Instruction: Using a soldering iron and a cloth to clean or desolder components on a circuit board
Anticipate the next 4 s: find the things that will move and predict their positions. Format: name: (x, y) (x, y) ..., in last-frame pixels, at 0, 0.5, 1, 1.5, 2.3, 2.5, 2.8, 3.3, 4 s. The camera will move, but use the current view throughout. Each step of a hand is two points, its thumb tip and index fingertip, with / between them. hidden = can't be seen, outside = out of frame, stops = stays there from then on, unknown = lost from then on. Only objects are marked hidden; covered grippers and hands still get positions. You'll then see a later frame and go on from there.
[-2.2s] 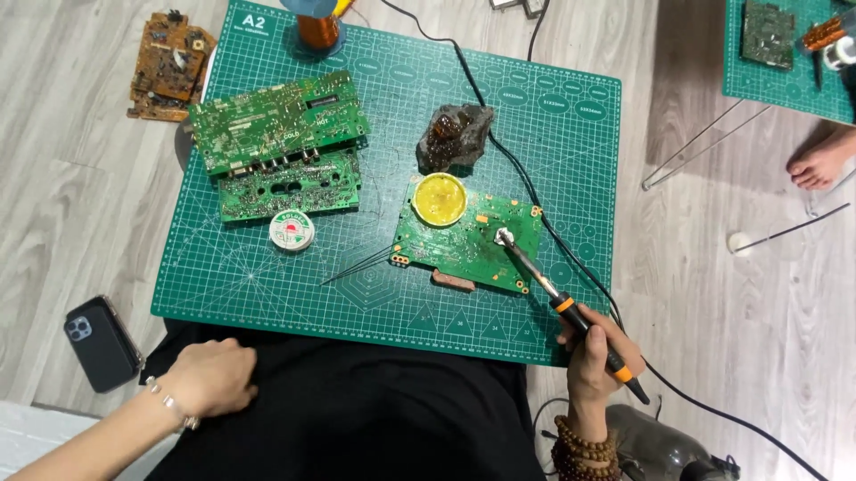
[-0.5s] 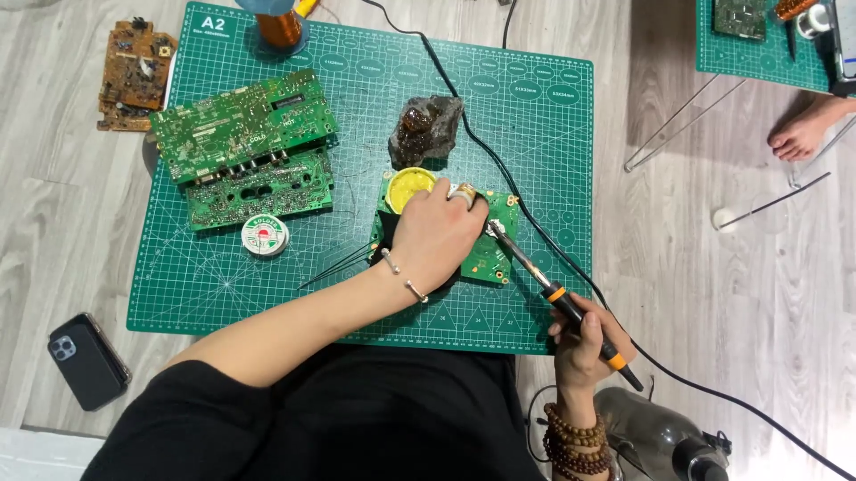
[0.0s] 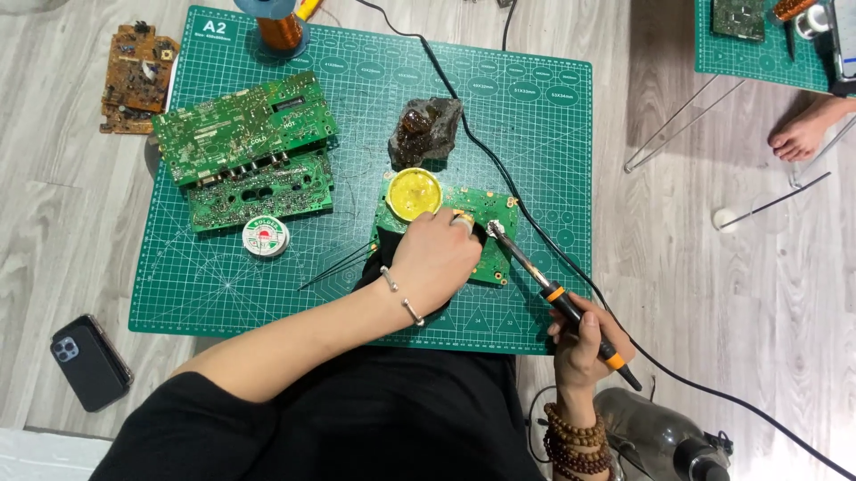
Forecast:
black and orange soldering iron: (560, 302) (557, 306) (554, 303) (613, 296) (601, 294) (580, 301) (585, 301) (587, 301) (536, 304)
black cloth: (388, 261) (417, 320) (408, 326) (507, 293) (411, 303) (416, 304) (352, 307) (273, 290) (357, 279)
left hand: (466, 242)/(461, 247) (444, 296)/(439, 291) (438, 282)/(441, 273) (516, 236)/(495, 245) (469, 316)/(478, 280) (441, 341)/(448, 314) (305, 275)/(317, 269) (185, 190)/(191, 225) (360, 314)/(355, 280)
right hand: (591, 309)/(573, 294) (587, 316)/(567, 298) (582, 316)/(562, 298) (651, 312)/(629, 288) (637, 314)/(613, 291) (615, 313)/(592, 295) (617, 313)/(597, 292) (623, 315)/(603, 297) (551, 316)/(546, 298)

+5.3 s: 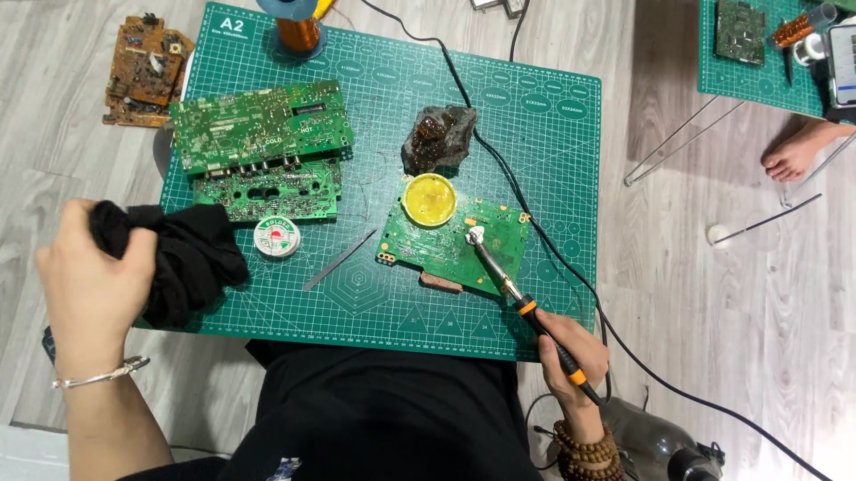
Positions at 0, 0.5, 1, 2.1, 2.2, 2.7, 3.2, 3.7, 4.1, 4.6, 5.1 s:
black and orange soldering iron: (532, 315) (539, 313) (542, 314) (541, 313) (544, 313) (539, 312) (548, 305) (540, 309) (542, 315) (543, 315) (551, 316)
black cloth: (181, 261) (166, 268) (170, 285) (160, 271) (176, 286) stops
metal tweezers: (340, 261) (340, 261) (340, 261) (340, 261) (340, 261) (346, 250) (355, 247) (409, 260) (442, 261) stops
left hand: (133, 232)/(104, 220) (119, 236)/(61, 226) (141, 243)/(104, 249) (253, 248)/(211, 216) (268, 248)/(236, 209) (345, 266)/(343, 241) (338, 266)/(343, 250) (409, 282)/(419, 253) (428, 282)/(437, 253) stops
right hand: (537, 336)/(540, 313) (548, 332)/(548, 311) (550, 332)/(549, 311) (548, 331)/(547, 308) (551, 331)/(549, 307) (548, 329)/(546, 309) (562, 321)/(556, 299) (552, 327)/(548, 306) (555, 331)/(550, 310) (557, 331)/(551, 312) (567, 333)/(561, 311)

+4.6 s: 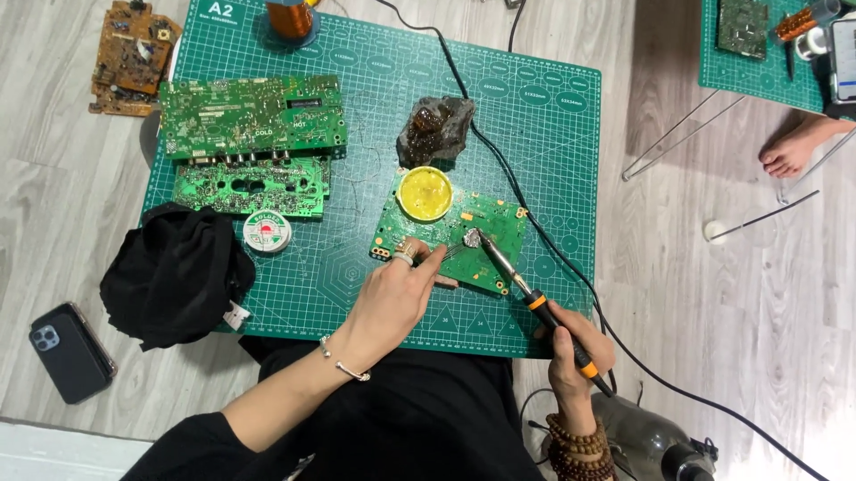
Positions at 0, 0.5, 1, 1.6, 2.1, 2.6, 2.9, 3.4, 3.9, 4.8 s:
right hand: (556, 325)/(549, 306) (566, 327)/(560, 305) (564, 328)/(557, 305) (566, 326)/(559, 306) (583, 330)/(568, 307) (571, 334)/(563, 312) (564, 337)/(559, 313) (559, 338)/(555, 315) stops

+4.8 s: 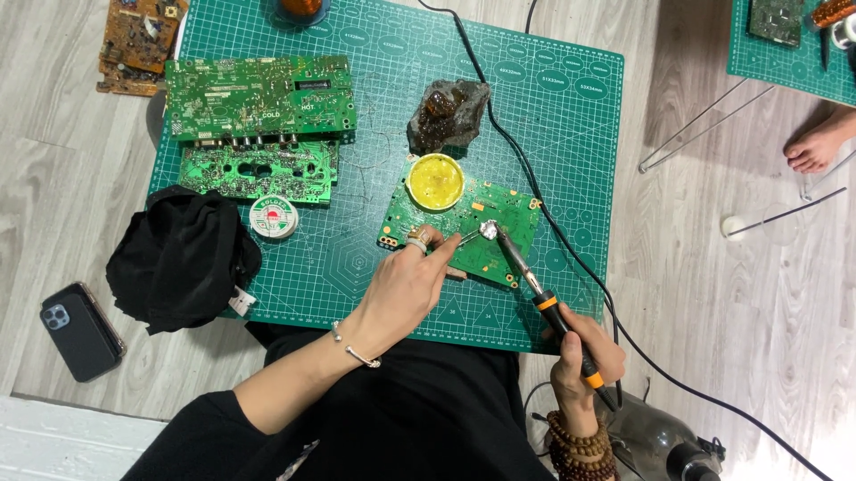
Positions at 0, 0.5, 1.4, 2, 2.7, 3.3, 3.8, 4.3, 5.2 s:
black and orange soldering iron: (551, 310) (551, 310) (572, 315) (562, 307) (564, 300) (561, 303) (570, 308) stops
right hand: (567, 330)/(561, 307) (567, 329)/(560, 308) (604, 334)/(584, 308) (584, 323)/(571, 301) (585, 319)/(574, 294) (584, 320)/(571, 298) (597, 325)/(580, 302) stops

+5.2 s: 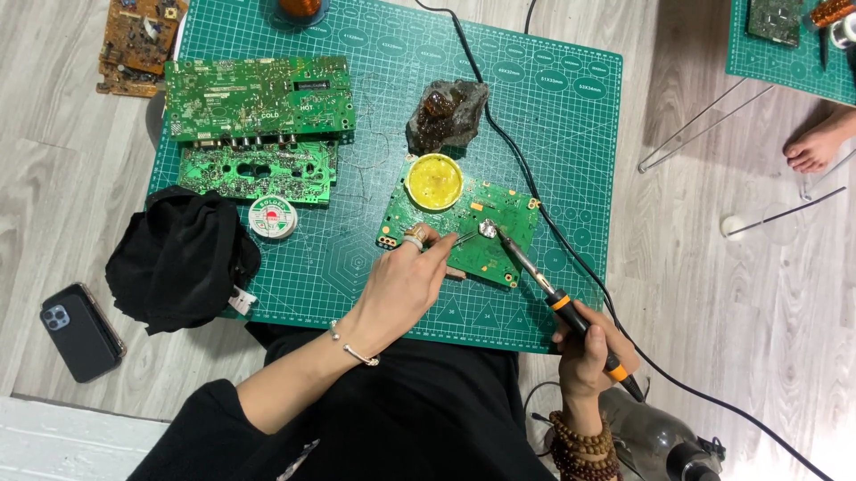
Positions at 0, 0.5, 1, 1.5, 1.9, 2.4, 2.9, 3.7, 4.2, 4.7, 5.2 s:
black and orange soldering iron: (567, 311) (570, 309) (567, 306) (569, 301) (567, 301) (568, 302) (568, 303) (570, 297) stops
right hand: (595, 326)/(578, 303) (602, 322)/(579, 300) (596, 320)/(575, 298) (598, 314)/(577, 293) (596, 314)/(575, 293) (598, 314)/(576, 293) (597, 313)/(576, 293) (600, 309)/(579, 288) (605, 307)/(582, 288) stops

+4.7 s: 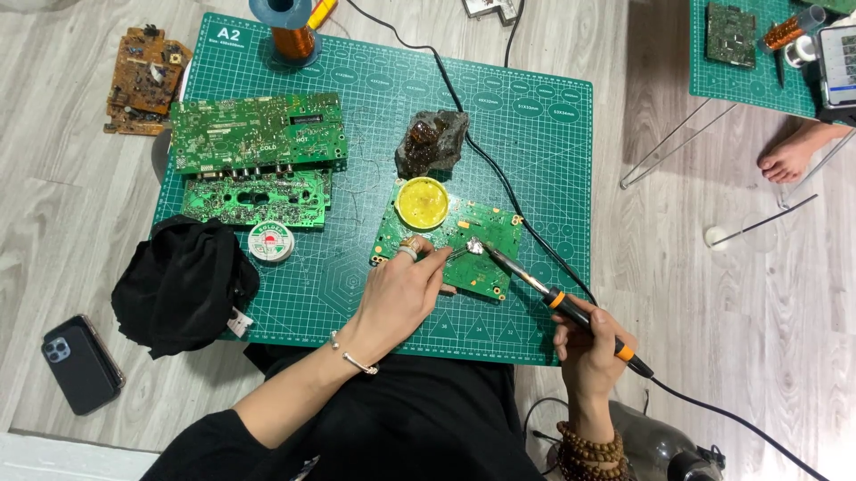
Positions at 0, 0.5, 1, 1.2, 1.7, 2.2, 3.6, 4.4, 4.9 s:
black and orange soldering iron: (566, 306) (565, 303) (565, 300) (565, 298) (570, 299) (566, 298) (569, 313) (553, 325) (555, 324)
right hand: (599, 311)/(573, 295) (598, 308)/(572, 293) (596, 306)/(572, 289) (595, 302)/(572, 287) (602, 304)/(578, 287) (596, 302)/(574, 286) (600, 323)/(579, 304) (577, 341)/(564, 318) (582, 339)/(564, 315)

